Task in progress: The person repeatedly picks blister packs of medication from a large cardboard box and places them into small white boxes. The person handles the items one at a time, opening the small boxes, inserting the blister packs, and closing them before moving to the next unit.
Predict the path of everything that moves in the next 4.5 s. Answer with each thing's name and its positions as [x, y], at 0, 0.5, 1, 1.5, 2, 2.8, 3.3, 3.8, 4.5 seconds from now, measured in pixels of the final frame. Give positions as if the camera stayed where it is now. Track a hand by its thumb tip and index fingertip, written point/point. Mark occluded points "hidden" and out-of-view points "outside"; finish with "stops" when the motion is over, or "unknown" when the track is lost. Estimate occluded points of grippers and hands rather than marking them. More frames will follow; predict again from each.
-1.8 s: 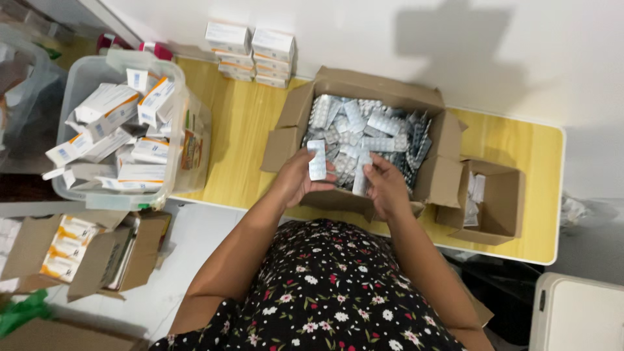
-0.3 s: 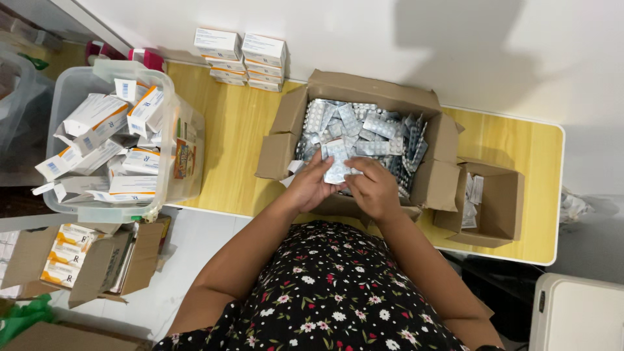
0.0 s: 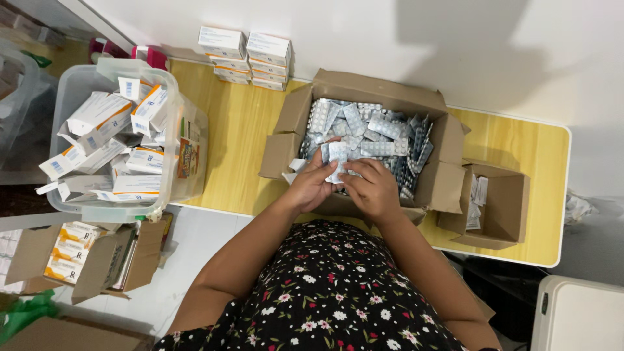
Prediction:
stack of silver blister packs: [335, 161] [345, 163] [336, 167] [352, 172] [347, 168] [341, 168] [342, 173] [330, 174] [341, 176]
left hand: [335, 162]/[339, 139] [350, 175]/[352, 147] [339, 167]/[338, 142] [345, 165]/[351, 148] [350, 176]/[348, 147] [346, 172]/[344, 145] [338, 172]/[343, 147] [336, 176]/[336, 147] [345, 175]/[340, 151]
right hand: [347, 184]/[342, 176] [353, 161]/[362, 157] [364, 194]/[364, 187] [372, 182]/[372, 182] [368, 177]/[379, 176] [349, 185]/[356, 157] [388, 174]/[381, 155] [360, 180]/[356, 169] [363, 193]/[355, 188]

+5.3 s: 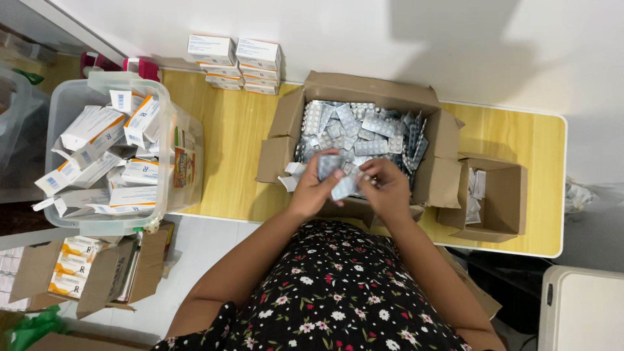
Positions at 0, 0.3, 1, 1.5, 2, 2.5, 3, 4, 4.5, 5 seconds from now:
stack of silver blister packs: [331, 170] [327, 163] [318, 163] [316, 166] [320, 160] [331, 170] [334, 170] [324, 173] [319, 161] [315, 165]
left hand: [341, 173]/[337, 151] [339, 172]/[328, 143] [327, 175]/[321, 142] [326, 179]/[320, 147] [331, 170]/[320, 141] [343, 178]/[338, 152] [344, 184]/[339, 152] [333, 175]/[329, 155] [333, 167]/[324, 140] [329, 176]/[322, 145]
right hand: [361, 177]/[369, 173] [352, 178]/[354, 176] [343, 180]/[324, 173] [338, 173]/[335, 138] [337, 178]/[334, 170] [342, 179]/[341, 153] [339, 170]/[343, 158] [372, 157]/[369, 141] [337, 168]/[343, 162] [355, 168]/[359, 151]

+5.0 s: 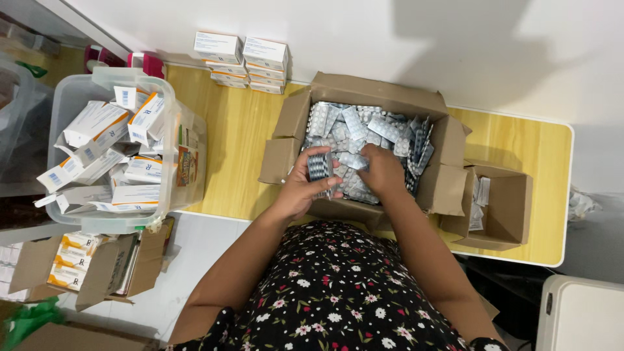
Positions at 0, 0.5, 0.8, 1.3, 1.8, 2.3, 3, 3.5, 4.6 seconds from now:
stack of silver blister packs: [320, 170] [315, 167] [330, 184] [321, 173] [314, 167] [341, 181] [331, 183] [339, 184] [346, 196]
left hand: [333, 181]/[327, 149] [330, 173]/[326, 150] [342, 199]/[340, 169] [330, 184]/[321, 150] [325, 178]/[314, 145] [350, 198]/[349, 166] [337, 195]/[343, 156] [338, 195]/[344, 159] [351, 219]/[328, 160]
right hand: [359, 173]/[363, 156] [361, 186]/[363, 174] [351, 194]/[348, 176] [356, 170]/[355, 154] [374, 163]/[375, 157] [372, 159]/[364, 162] [334, 225]/[344, 155] [355, 191]/[365, 164] [333, 202]/[335, 183]

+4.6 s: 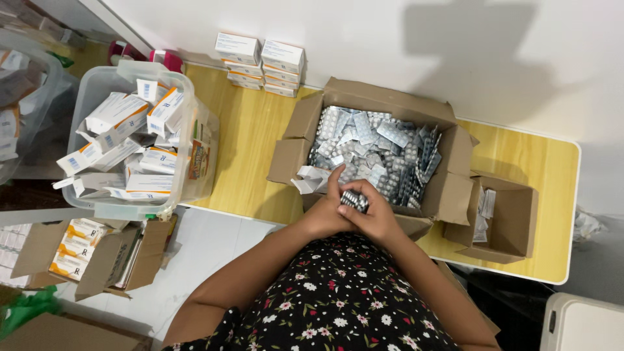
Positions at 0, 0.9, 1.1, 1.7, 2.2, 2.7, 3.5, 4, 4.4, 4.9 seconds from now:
stack of silver blister packs: [354, 201] [366, 181] [367, 182] [372, 173] [366, 176] [364, 175] [357, 174] [342, 185] [348, 196] [342, 201]
small open white medicine box: [310, 179] [332, 182] [336, 176] [328, 181] [317, 187] [317, 187] [317, 187] hidden hidden hidden
small white medicine box with orange stripe: [123, 122] [123, 122] [123, 122] [123, 122] [113, 126] [137, 124] [186, 146] [304, 177] [308, 187] [310, 183]
left hand: [359, 224]/[337, 165] [328, 198]/[328, 182] [332, 193]/[339, 178] [334, 194]/[321, 163] [123, 149]/[85, 136] [156, 144]/[160, 134] [191, 167]/[190, 165] [304, 188]/[304, 184] [321, 191]/[308, 172] [315, 192]/[310, 173]
right hand: [341, 206]/[344, 188] [355, 187]/[355, 175] [353, 188]/[354, 178] [354, 176]/[362, 164] [350, 181]/[356, 170] [347, 179]/[353, 168] [342, 181]/[345, 156] [330, 187]/[329, 171] [334, 199]/[333, 182] [342, 215]/[326, 187]

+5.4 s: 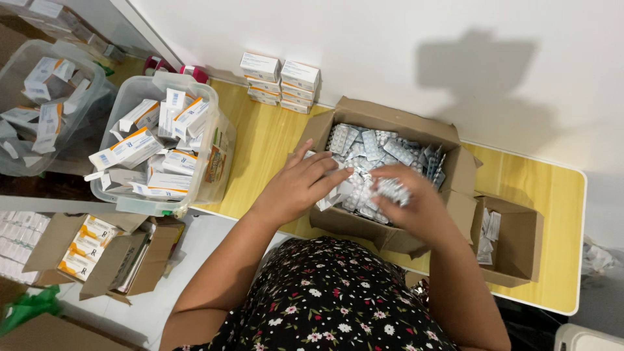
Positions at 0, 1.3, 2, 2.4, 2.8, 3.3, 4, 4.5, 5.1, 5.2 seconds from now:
stack of silver blister packs: [392, 191] [400, 166] [403, 167] [397, 177] [402, 185] [420, 167] [397, 170] [391, 179] [386, 171] [386, 171]
small white medicine box with orange stripe: [330, 185] [352, 188] [352, 196] [355, 201] [346, 191] stops
left hand: [324, 186]/[348, 169] [343, 201]/[352, 163] [349, 196]/[359, 176] [349, 208]/[357, 177] [346, 204]/[355, 182] [349, 200]/[369, 192] [348, 206]/[361, 194] [352, 207]/[352, 166] [345, 204]/[351, 167] [343, 200]/[353, 169]
right hand: [371, 201]/[372, 174] [415, 152]/[422, 144] [407, 158]/[429, 148] [403, 167]/[427, 160] [398, 178]/[429, 172] [421, 150]/[442, 137] [407, 154]/[419, 151] [403, 165]/[416, 157] [386, 154]/[403, 150] [387, 157]/[403, 152]

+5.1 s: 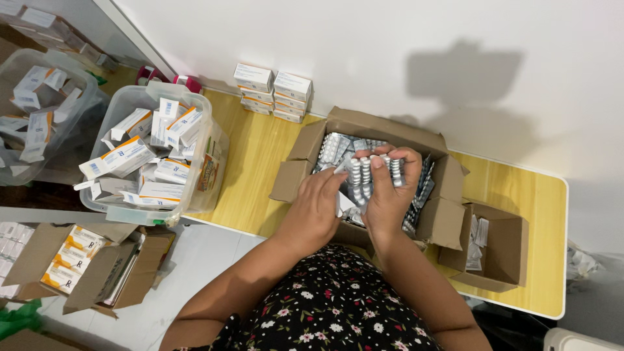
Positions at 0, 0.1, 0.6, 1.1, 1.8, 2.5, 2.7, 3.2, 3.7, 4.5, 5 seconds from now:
stack of silver blister packs: [375, 175] [375, 176] [378, 176] [380, 192] [378, 194] [375, 186] [374, 183] [353, 180] [346, 181] [343, 190] hidden
left hand: [336, 209]/[342, 172] [334, 205]/[344, 174] [339, 204]/[348, 177] [340, 212]/[341, 173] [341, 219]/[344, 177] [336, 218]/[347, 173] [336, 216]/[345, 173] [341, 209]/[332, 164] [350, 203]/[324, 159] [353, 213]/[322, 183] [342, 204]/[327, 162]
right hand: [376, 159]/[392, 155] [376, 162]/[392, 157] [377, 164]/[394, 160] [379, 186]/[403, 177] [374, 190]/[395, 164] [356, 188]/[381, 164] [355, 189]/[380, 160] [364, 181]/[360, 159] [384, 195]/[374, 140] [366, 201]/[363, 167] [352, 200]/[345, 186]

